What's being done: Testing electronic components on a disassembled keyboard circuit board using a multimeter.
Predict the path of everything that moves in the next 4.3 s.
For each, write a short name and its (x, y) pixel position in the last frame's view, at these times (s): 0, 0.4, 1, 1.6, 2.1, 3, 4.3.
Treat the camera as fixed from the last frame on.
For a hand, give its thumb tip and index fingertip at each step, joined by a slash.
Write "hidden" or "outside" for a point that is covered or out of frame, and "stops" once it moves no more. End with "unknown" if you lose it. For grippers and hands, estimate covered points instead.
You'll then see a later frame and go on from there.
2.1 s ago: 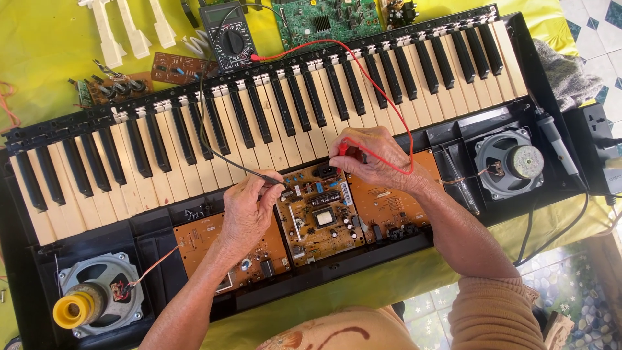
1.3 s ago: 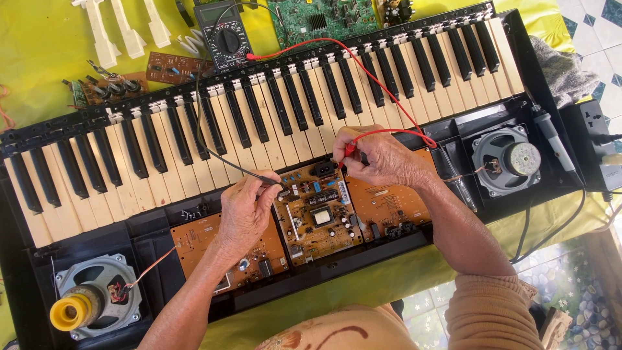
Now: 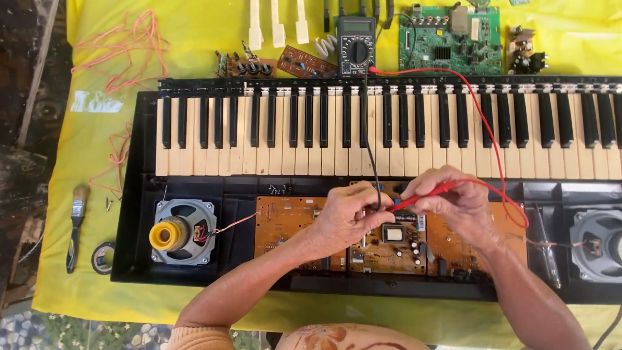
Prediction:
red multimeter probe: (424, 195) (419, 198) (475, 160) (466, 164) (468, 163) (447, 177) (440, 178)
black multimeter probe: (378, 205) (370, 206) (358, 182) (360, 177) (362, 177) (365, 185) (366, 184)
left hand: (391, 215)/(390, 207) (388, 212)/(391, 209) (366, 185)/(369, 189) (362, 184)/(374, 179) (367, 180)/(371, 183) (370, 189)/(377, 178) (373, 189)/(376, 175)
right hand: (421, 201)/(420, 194) (412, 206)/(414, 197) (459, 163)/(459, 157) (462, 165)/(450, 163) (460, 163)/(459, 167) (430, 187)/(433, 186) (424, 185)/(430, 183)

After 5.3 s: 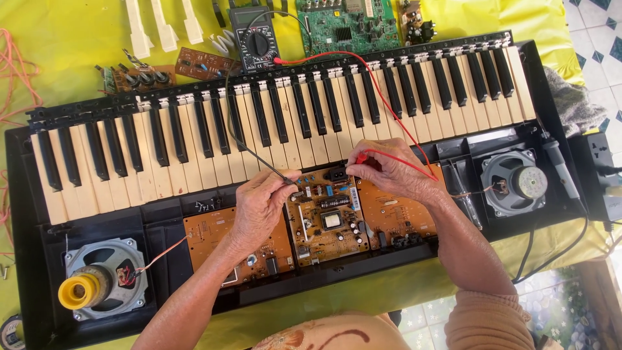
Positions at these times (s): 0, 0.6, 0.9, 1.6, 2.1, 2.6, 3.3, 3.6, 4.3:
red multimeter probe: (361, 159) (361, 162) (359, 163) (360, 165) (369, 157) (356, 173) (347, 180) (348, 179) (370, 150)
black multimeter probe: (290, 182) (289, 183) (290, 183) (290, 183) (277, 178) (291, 197) (292, 203) (290, 203) (288, 181)
left hand: (295, 185)/(296, 171) (294, 185)/(298, 172) (295, 185)/(298, 171) (295, 186)/(299, 173) (283, 182)/(291, 176) (317, 202)/(317, 193) (313, 197)/(311, 207) (314, 196)/(313, 203) (293, 184)/(301, 175)
right hand: (348, 171)/(351, 166) (348, 172)/(351, 168) (348, 173)/(351, 170) (348, 175)/(350, 173) (354, 171)/(357, 165) (350, 183)/(348, 174) (327, 195)/(330, 187) (326, 194)/(329, 186) (355, 159)/(358, 156)

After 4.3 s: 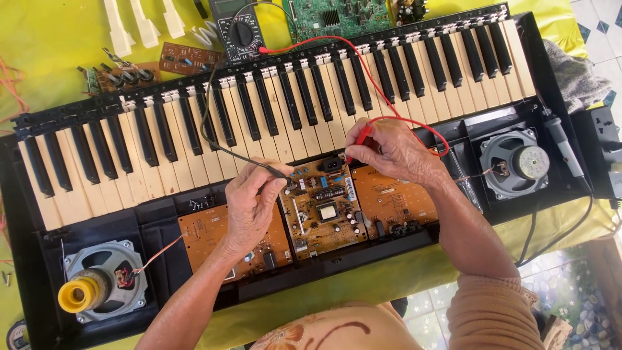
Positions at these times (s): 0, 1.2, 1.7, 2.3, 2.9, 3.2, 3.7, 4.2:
red multimeter probe: (362, 137) (356, 146) (357, 145) (357, 144) (359, 144) (359, 143) (356, 146) (356, 149)
right hand: (347, 148)/(349, 145) (344, 156)/(348, 151) (344, 157)/(350, 152) (345, 159)/(349, 153) (343, 158)/(348, 153) (344, 161)/(348, 155) stops

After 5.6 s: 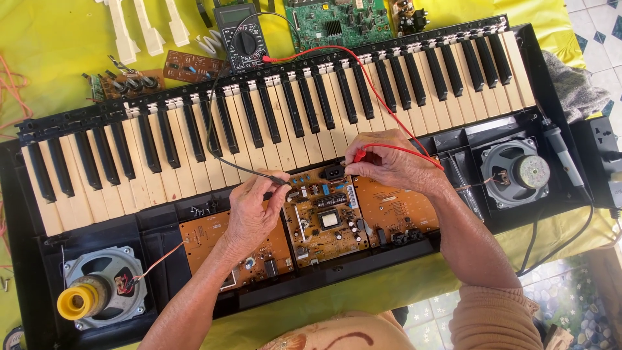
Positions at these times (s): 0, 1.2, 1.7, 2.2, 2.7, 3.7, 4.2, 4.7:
red multimeter probe: (359, 156) (359, 156) (362, 148) (355, 152) (373, 140) (357, 159) (355, 155) (359, 150)
right hand: (346, 171)/(349, 166) (345, 171)/(351, 167) (344, 163)/(347, 158) (339, 163)/(342, 156) (361, 141)/(357, 141) (343, 163)/(350, 168) (342, 167)/(350, 169) (347, 161)/(349, 159)

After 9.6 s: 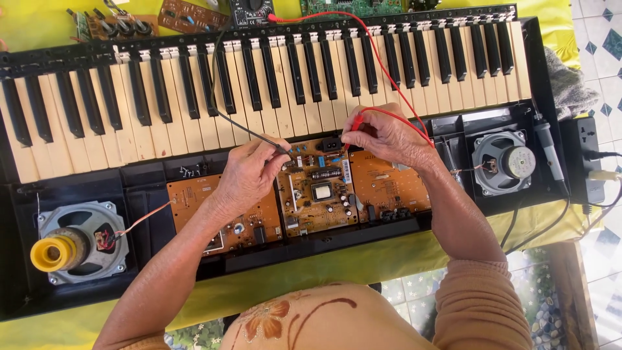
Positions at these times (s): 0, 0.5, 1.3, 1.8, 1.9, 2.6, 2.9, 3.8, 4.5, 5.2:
red multimeter probe: (355, 125) (357, 121) (319, 143) (319, 127) (321, 124) (366, 117) (361, 121) stops
right hand: (340, 138)/(342, 132) (342, 132)/(343, 129) (313, 142)/(317, 140) (314, 123)/(317, 126) (314, 127)/(316, 126) (353, 123)/(356, 129) (347, 127)/(354, 132) (345, 127)/(350, 132) stops

